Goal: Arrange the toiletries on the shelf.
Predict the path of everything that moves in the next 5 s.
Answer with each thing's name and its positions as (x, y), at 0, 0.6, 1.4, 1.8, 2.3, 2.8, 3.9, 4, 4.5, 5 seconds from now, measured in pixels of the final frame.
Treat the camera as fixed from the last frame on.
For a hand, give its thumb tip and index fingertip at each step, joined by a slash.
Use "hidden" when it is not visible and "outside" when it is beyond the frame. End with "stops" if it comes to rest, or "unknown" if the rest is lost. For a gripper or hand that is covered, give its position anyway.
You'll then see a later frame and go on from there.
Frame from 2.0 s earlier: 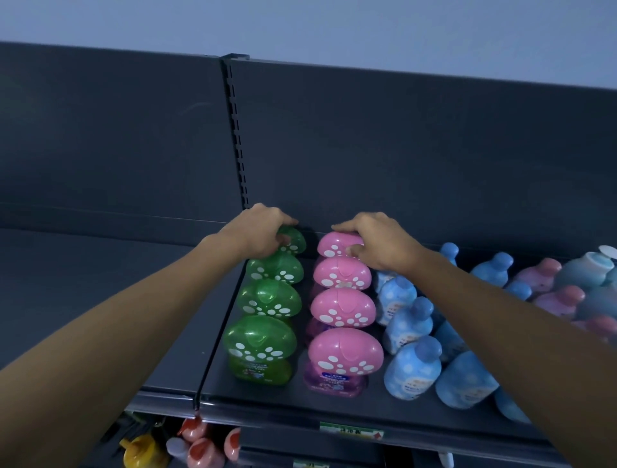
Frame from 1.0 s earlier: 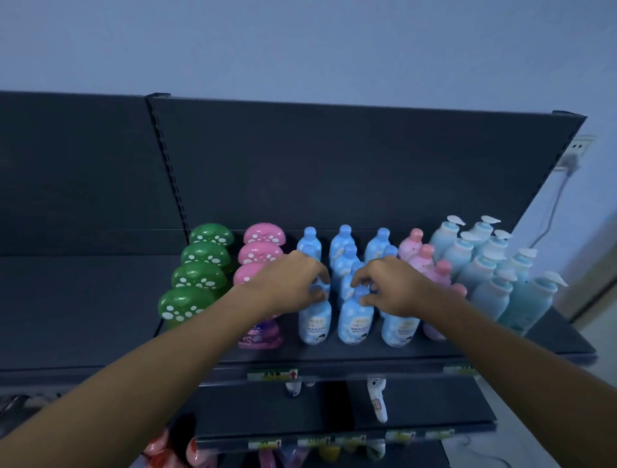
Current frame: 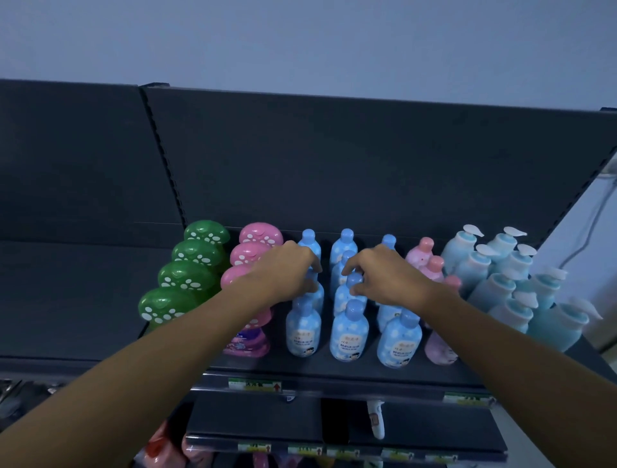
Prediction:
left hand: (314, 284)/(320, 266) (312, 283)/(313, 264) (311, 258)/(311, 247) (316, 242)/(311, 233) (310, 236)/(314, 229) (311, 236)/(313, 225) (413, 322)/(416, 300) (411, 318)/(416, 298) (409, 316)/(410, 293) (418, 316)/(410, 289)
right hand: (352, 285)/(342, 270) (347, 283)/(340, 270) (347, 261)/(340, 250) (346, 237)/(343, 228) (346, 239)/(338, 230) (344, 241)/(339, 230) (461, 322)/(452, 307) (461, 318)/(451, 303) (456, 317)/(452, 308) (455, 322)/(449, 310)

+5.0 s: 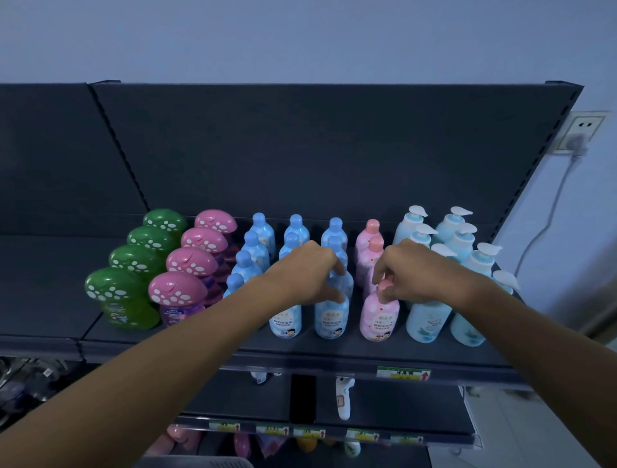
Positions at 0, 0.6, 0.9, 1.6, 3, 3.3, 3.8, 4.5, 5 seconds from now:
small blue bottle: hidden (337, 282) (328, 281) (332, 280) (334, 268) stops
left hand: (344, 291)/(342, 267) (342, 264)/(346, 255) (331, 258)/(337, 252) (340, 265)/(344, 255) (337, 221)/(340, 224) (340, 221)/(344, 215) (337, 218)/(339, 215) (348, 215)/(341, 215) (451, 265)/(441, 249)
right hand: (378, 296)/(375, 286) (386, 264)/(376, 254) (379, 264)/(370, 255) (376, 266)/(369, 255) (370, 247)/(366, 236) (366, 217)/(365, 214) (366, 223)/(364, 217) (386, 216)/(388, 209) (496, 254)/(497, 244)

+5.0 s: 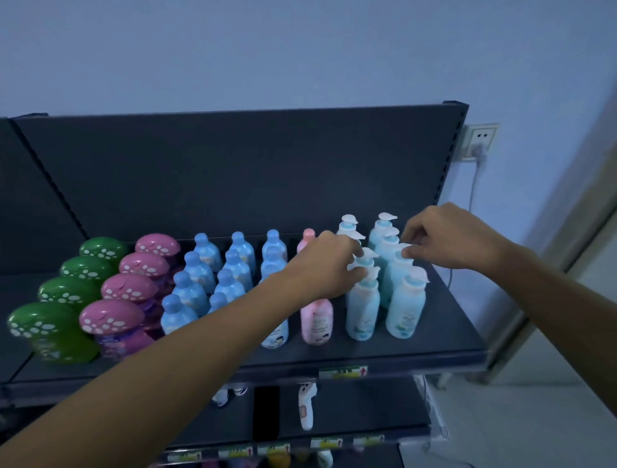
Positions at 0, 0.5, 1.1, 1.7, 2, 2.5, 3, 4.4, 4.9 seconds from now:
left hand: (364, 265)/(359, 252) (379, 280)/(364, 259) (372, 250)/(359, 247) (370, 258)/(369, 248) (361, 253)/(365, 244) (359, 254)/(363, 243) (362, 259)/(362, 246) (348, 245)/(353, 228) (330, 222)/(336, 218)
right hand: (401, 252)/(403, 243) (407, 282)/(406, 267) (398, 254)/(398, 245) (402, 258)/(391, 244) (398, 258)/(391, 247) (395, 257)/(389, 244) (393, 227)/(393, 223) (390, 235)/(386, 225) (376, 213)/(384, 203)

